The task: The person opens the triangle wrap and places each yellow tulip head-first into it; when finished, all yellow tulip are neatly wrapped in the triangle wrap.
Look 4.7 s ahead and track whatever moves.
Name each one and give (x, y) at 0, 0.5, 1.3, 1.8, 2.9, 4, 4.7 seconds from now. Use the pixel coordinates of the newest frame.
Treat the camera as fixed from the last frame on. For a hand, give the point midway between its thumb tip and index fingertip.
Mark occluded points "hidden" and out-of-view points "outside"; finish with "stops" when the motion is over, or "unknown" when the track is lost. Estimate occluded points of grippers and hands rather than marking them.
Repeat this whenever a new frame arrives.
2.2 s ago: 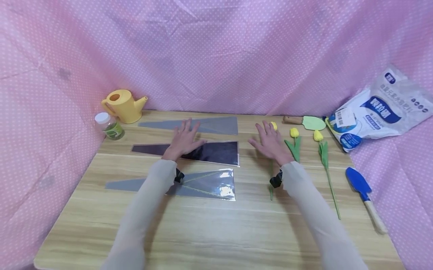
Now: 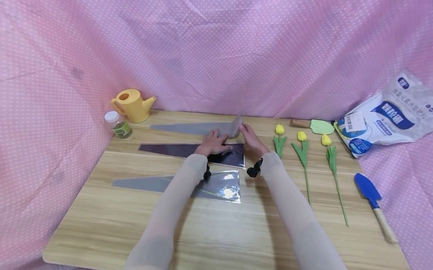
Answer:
left hand: (228, 140) (231, 138) (236, 127) (237, 129) (235, 131) (232, 129) (230, 133)
right hand: (241, 124) (246, 120) (248, 116) (247, 117) (240, 121) (243, 128) (243, 130)

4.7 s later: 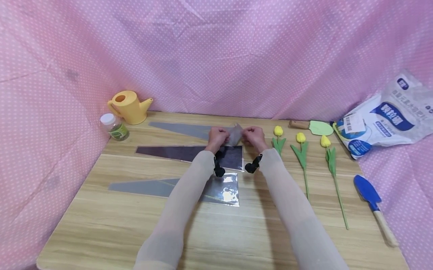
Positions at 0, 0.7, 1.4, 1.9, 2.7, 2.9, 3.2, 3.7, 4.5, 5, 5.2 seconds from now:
yellow tulip: (279, 152) (279, 152) (279, 152) (279, 152) (279, 152) (280, 160) (280, 160) (280, 159) (281, 156) (286, 153) (288, 153)
right hand: (242, 131) (253, 126) (278, 139) (280, 156) (276, 175) (276, 174) (276, 174) (276, 169) (274, 165) stops

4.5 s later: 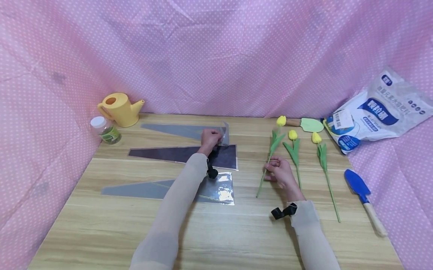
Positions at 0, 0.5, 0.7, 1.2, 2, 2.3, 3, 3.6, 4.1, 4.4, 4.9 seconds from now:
yellow tulip: (271, 153) (275, 150) (277, 150) (281, 151) (288, 141) (286, 137) (280, 128) (274, 123) stops
right hand: (267, 162) (267, 160) (267, 159) (268, 156) (270, 144) (270, 138) (262, 127) (254, 123) stops

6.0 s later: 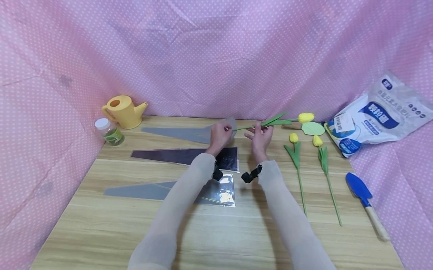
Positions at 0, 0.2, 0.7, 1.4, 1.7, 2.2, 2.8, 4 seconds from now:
gray translucent triangle wrap: (197, 135) (199, 136) (198, 136) (199, 136) (199, 137) (201, 136) (206, 134) (207, 133)
yellow tulip: (265, 124) (260, 125) (255, 126) (240, 126) (239, 127) (236, 131) (228, 132) (221, 133)
left hand: (230, 128) (232, 128) (231, 128) (233, 127) (234, 127) (234, 126) (238, 126) (241, 127)
right hand: (260, 122) (255, 121) (261, 121) (247, 123) (245, 124) (252, 124) (248, 128) (247, 127)

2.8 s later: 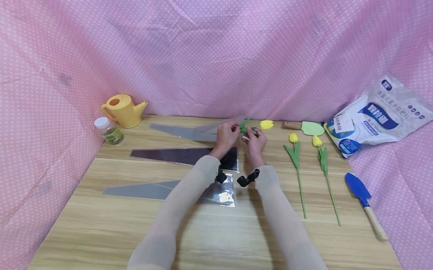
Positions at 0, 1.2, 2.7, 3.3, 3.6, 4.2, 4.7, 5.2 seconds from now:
gray translucent triangle wrap: (206, 133) (207, 132) (214, 134) (213, 136) stops
yellow tulip: (228, 131) (222, 132) (229, 135) (227, 136) (224, 137) (219, 137) stops
left hand: (238, 126) (241, 127) (223, 131) (223, 134) (221, 134) (222, 134) (224, 134) (225, 135)
right hand: (249, 128) (248, 127) (256, 130) (261, 131) (265, 130) (261, 129) stops

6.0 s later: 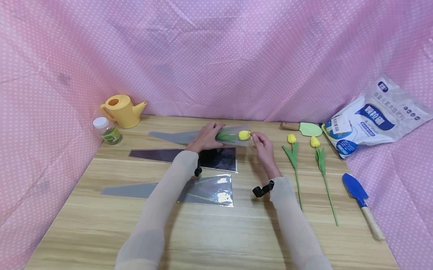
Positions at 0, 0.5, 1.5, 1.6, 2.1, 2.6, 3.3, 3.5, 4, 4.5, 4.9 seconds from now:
gray translucent triangle wrap: (210, 137) (211, 137) (204, 135) (204, 135) (204, 134) (199, 132) stops
yellow tulip: (206, 138) (199, 138) (193, 136) (194, 136) (194, 133) (190, 132) stops
left hand: (223, 135) (224, 135) (214, 132) (212, 132) (205, 134) (198, 132) (197, 128) (199, 128) (201, 156) (199, 163) (203, 165)
right hand: (252, 134) (246, 133) (244, 138) (244, 140) (239, 141) (233, 138) (242, 138) (246, 142) (246, 161) (240, 162) (237, 159)

